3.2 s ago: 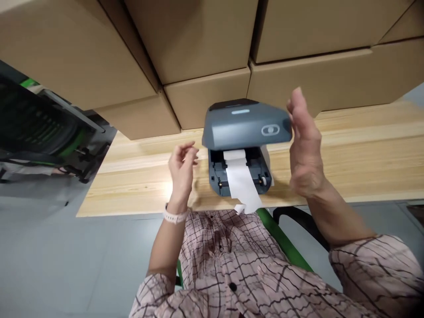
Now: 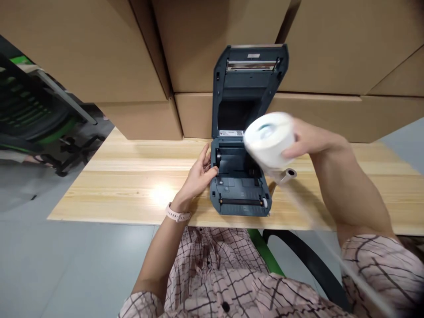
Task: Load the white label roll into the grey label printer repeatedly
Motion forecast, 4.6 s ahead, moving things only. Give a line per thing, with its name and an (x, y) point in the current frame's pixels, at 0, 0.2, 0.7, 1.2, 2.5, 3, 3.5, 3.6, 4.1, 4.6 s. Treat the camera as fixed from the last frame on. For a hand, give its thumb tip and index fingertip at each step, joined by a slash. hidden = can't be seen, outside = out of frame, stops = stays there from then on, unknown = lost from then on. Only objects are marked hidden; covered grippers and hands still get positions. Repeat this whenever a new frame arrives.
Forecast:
grey label printer: (238, 137) (238, 135) (237, 136) (238, 137) (239, 137) (237, 135) (243, 171) stops
large white label roll: (270, 141) (238, 162) (239, 166) (235, 164) (235, 163) (238, 163) (240, 219) (243, 221) (252, 222) (244, 224)
left hand: (219, 167)/(207, 142) (218, 166)/(204, 141) (218, 168)/(207, 142) (218, 168)/(209, 143) (250, 226)/(252, 201) (236, 223)/(255, 213) (239, 225)/(251, 232) (243, 226)/(251, 233) (236, 232)/(248, 198) (230, 230)/(235, 252)
right hand: (263, 159)/(251, 142) (236, 176)/(229, 158) (233, 181)/(230, 163) (227, 177)/(221, 157) (263, 215)/(256, 216) (305, 14)/(257, 44) (268, 206)/(258, 188) (265, 209)/(257, 192) (271, 215)/(259, 195) (276, 212)/(253, 196)

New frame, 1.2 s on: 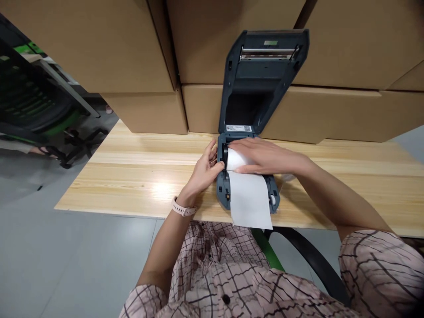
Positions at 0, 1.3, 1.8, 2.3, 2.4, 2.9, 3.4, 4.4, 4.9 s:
grey label printer: (248, 131) (250, 130) (245, 129) (252, 165) (251, 165) stops
large white label roll: (242, 159) (244, 158) (247, 158) (247, 214) (250, 217) (262, 218) (251, 219) stops
left hand: (225, 162)/(215, 136) (257, 221)/(260, 196) (243, 218)/(263, 209) (245, 221)/(258, 227) (249, 221)/(258, 228) (245, 226)/(258, 193) (237, 224)/(240, 246) (233, 210)/(213, 180) (221, 203)/(214, 177)
right hand: (234, 172)/(227, 152) (273, 211)/(265, 212) outside/(273, 28) (278, 202)/(270, 183) (274, 205)/(268, 187) (280, 211)/(269, 190) (286, 208)/(262, 191) (248, 201)/(246, 185) (268, 207)/(282, 180)

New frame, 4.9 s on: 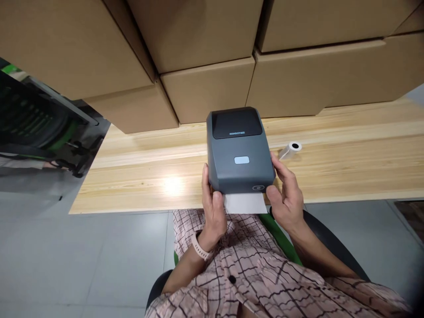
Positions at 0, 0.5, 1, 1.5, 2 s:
grey label printer: (239, 151) (242, 131) (234, 115) stops
large white label roll: (246, 203) (246, 203) (246, 203) (231, 143) (309, 92)
left hand: (215, 190)/(205, 166) (201, 148)/(204, 127) (217, 150)/(210, 135) (213, 152)/(212, 135) (213, 152)/(214, 133)
right hand: (262, 187)/(273, 159) (282, 142)/(300, 83) (253, 23)/outside (225, 156)/(214, 128) (303, 126)/(293, 33)

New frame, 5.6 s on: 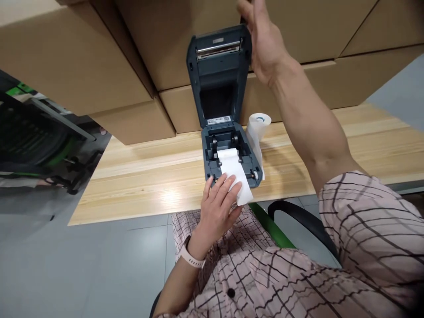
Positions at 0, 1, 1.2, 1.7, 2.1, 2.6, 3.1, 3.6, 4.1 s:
grey label printer: (224, 124) (230, 159) (230, 156) (230, 150) (233, 147) (236, 146) (232, 152) (226, 154) (228, 153)
small white label roll: (228, 155) (241, 197) stops
left hand: (239, 201)/(241, 185) (223, 188)/(224, 166) (220, 187)/(225, 167) (221, 186)/(223, 172) (202, 195)/(208, 187) (233, 190)/(233, 204) (240, 191)/(238, 204) (249, 195)/(243, 205) (250, 193)/(246, 203)
right hand: outside/(237, 7) (253, 171)/(231, 159) (256, 173)/(231, 160) (260, 173)/(232, 160) (257, 173)/(232, 161) (249, 182)/(235, 156) (243, 172)/(229, 163) (239, 166)/(229, 163) (241, 163)/(229, 163)

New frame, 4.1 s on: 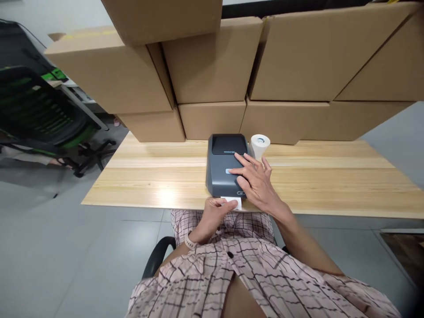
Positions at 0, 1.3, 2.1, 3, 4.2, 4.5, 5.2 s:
grey label printer: (229, 165) (229, 140) (229, 138) hidden (229, 137) stops
large white label roll: (260, 146) (260, 146) (260, 146) (260, 146) (227, 159) stops
small white label roll: (233, 203) (227, 166) (228, 166) (278, 166) stops
left hand: (241, 201)/(237, 210) (213, 159)/(205, 148) (217, 160)/(209, 141) unknown
right hand: (238, 176)/(228, 174) (257, 73)/(266, 51) (226, 166)/(216, 162) (272, 157)/(267, 137) (217, 168)/(217, 155) (229, 190)/(218, 175) (223, 211)/(215, 191)

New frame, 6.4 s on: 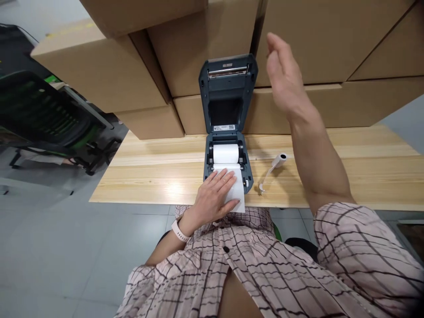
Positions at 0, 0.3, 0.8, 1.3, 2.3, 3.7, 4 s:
grey label printer: (227, 131) (227, 133) (228, 158) (227, 161) (227, 160) (227, 133) (229, 129)
large white label roll: (226, 154) (225, 154) (230, 200) (230, 200) (230, 204) (226, 154) (225, 154)
left hand: (237, 202)/(238, 178) (230, 208)/(236, 198) (212, 170)/(196, 150) (218, 172)/(192, 153) (220, 198)/(216, 215) (215, 158)/(212, 139) (212, 159)/(211, 143)
right hand: (267, 57)/(261, 41) (271, 48)/(240, 70) (242, 173)/(227, 165) (241, 176)/(228, 169) (232, 178)/(224, 167) (235, 92)/(251, 50) (213, 149)/(208, 129)

